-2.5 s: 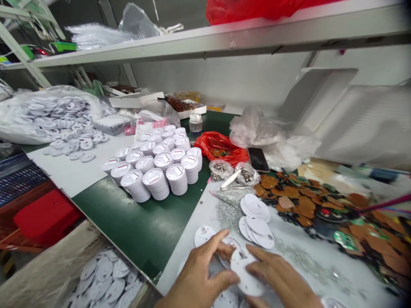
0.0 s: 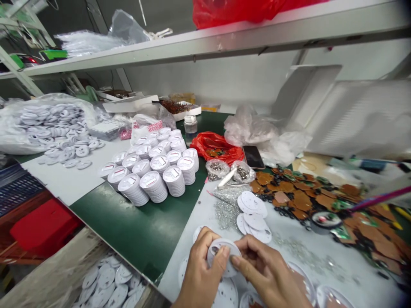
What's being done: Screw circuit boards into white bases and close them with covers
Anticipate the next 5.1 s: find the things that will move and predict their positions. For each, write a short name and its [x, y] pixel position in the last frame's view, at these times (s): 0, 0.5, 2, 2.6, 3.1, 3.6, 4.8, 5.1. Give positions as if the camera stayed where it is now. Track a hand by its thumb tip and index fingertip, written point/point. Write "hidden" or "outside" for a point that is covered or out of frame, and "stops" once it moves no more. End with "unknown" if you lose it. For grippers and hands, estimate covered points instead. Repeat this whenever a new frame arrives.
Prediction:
white round cover: [224, 257] [223, 254] [232, 253] [229, 250] stops
white round base with circuit board: [224, 259] [223, 257] [232, 256] hidden hidden hidden hidden hidden
white round cover: hidden hidden [263, 223] [262, 277] [264, 262] [261, 260] [262, 262] [260, 263]
white round base with circuit board: [299, 285] [299, 285] [299, 285] [299, 285] [299, 285] [264, 260] [270, 269] [267, 268]
left hand: [226, 242]/[223, 255] [227, 241]/[227, 250] [229, 239]/[236, 230] [255, 268]/[259, 265] [240, 269]/[256, 234] [240, 267]/[258, 236] [262, 264]/[262, 265] [252, 252]/[254, 261]
right hand: [231, 252]/[230, 259] [230, 253]/[227, 256] [279, 239]/[264, 223] [268, 296]/[270, 297] [263, 278]/[262, 257] [260, 278]/[260, 259] [262, 263]/[262, 273] [257, 271]/[250, 258]

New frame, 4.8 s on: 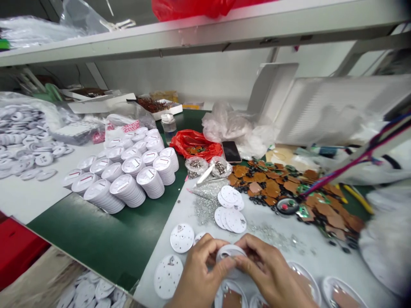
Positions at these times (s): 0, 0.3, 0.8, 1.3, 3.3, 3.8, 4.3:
white round cover: [231, 252] [229, 254] [233, 260] hidden [231, 257] stops
white round cover: hidden hidden [235, 219] [233, 251] outside [229, 302] [230, 294]
white round base with circuit board: [231, 297] [231, 297] [231, 297] [231, 297] outside hidden hidden
left hand: [232, 254]/[233, 255] [224, 244]/[227, 253] [229, 248]/[232, 245] [232, 246]/[227, 247] [225, 293]/[224, 305] unknown
right hand: [233, 253]/[234, 262] [230, 261]/[225, 250] [239, 228]/[238, 217] [245, 268]/[237, 249] unknown

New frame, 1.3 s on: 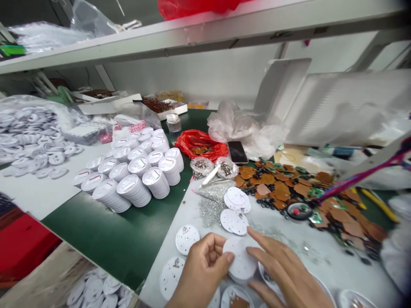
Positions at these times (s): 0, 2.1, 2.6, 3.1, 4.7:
white round cover: [241, 256] outside outside [237, 302] [237, 302]
white round base with circuit board: [237, 300] outside hidden hidden hidden
left hand: [240, 251]/[234, 252] [233, 300]/outside unknown

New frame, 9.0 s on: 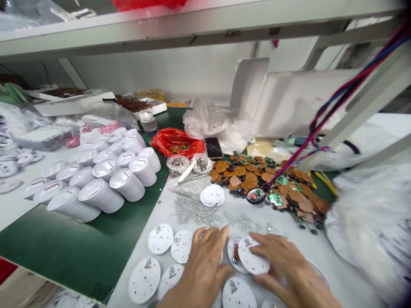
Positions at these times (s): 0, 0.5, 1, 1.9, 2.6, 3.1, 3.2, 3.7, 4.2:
white round cover: [254, 255] [241, 253] [238, 253] [241, 261] [240, 258] stops
white round base with circuit board: [238, 253] [240, 254] [238, 255] [241, 263] hidden hidden hidden hidden hidden
white round cover: hidden hidden hidden [213, 194] [208, 238] [268, 272] [288, 272] [272, 266] [273, 266]
left hand: [227, 265]/[233, 230] [224, 259]/[233, 226] [232, 247]/[236, 235] [233, 246]/[236, 244] [207, 230]/[208, 231] [270, 285]/[259, 271] [265, 290]/[260, 252] [250, 273]/[261, 237] [258, 270]/[265, 238]
right hand: [257, 271]/[249, 252] [248, 266]/[238, 253] [244, 265]/[235, 236] [235, 221]/[227, 208] [220, 247]/[210, 230] [276, 291]/[271, 269] [292, 294]/[284, 270] [272, 279]/[268, 265] [280, 278]/[270, 262]

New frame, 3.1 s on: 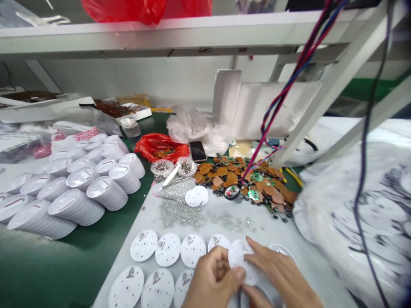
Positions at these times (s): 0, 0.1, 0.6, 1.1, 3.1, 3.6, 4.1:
white round cover: [244, 260] [261, 257] [251, 256] [250, 255] [250, 259] stops
white round cover: hidden hidden hidden [195, 196] [200, 254] outside hidden
left hand: [245, 271]/[238, 261] [243, 278]/[239, 245] [232, 266]/[241, 231] [239, 262]/[244, 231] [196, 245]/[205, 238] outside/[244, 269] outside/[281, 274]
right hand: [251, 276]/[247, 257] [265, 277]/[258, 256] [251, 268]/[248, 255] [257, 265]/[248, 252] [198, 269]/[202, 226] unknown

